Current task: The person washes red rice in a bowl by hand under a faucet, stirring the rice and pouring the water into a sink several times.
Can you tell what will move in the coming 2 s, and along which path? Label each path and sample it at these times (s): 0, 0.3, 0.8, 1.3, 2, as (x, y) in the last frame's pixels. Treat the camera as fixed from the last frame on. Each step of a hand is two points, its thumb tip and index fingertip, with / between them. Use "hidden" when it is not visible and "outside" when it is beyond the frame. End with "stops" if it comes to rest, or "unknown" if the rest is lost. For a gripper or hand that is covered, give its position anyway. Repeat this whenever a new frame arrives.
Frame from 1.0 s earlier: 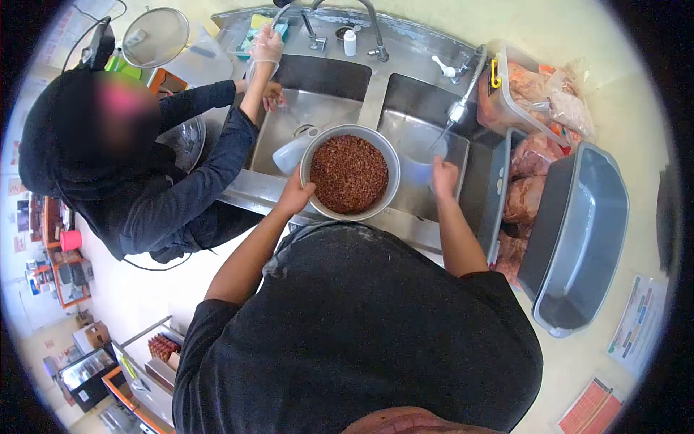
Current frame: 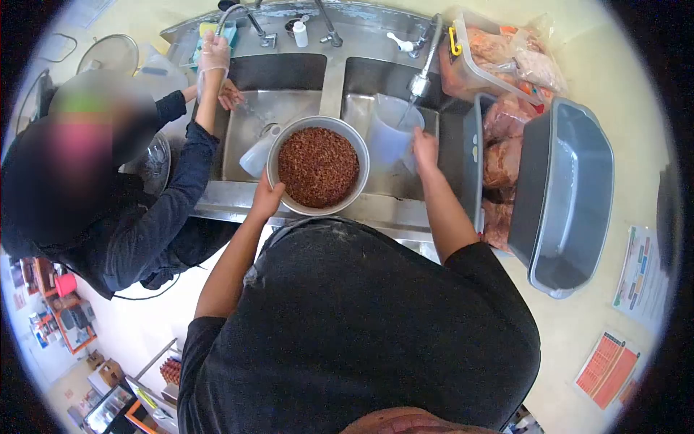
translucent plastic pitcher: (393, 130) (403, 143) (435, 157) (391, 134) (390, 141)
right hand: (412, 126)/(412, 141) (384, 118)/(396, 115) (376, 148)/(379, 141) (413, 137)/(416, 144) (415, 146)/(415, 155)

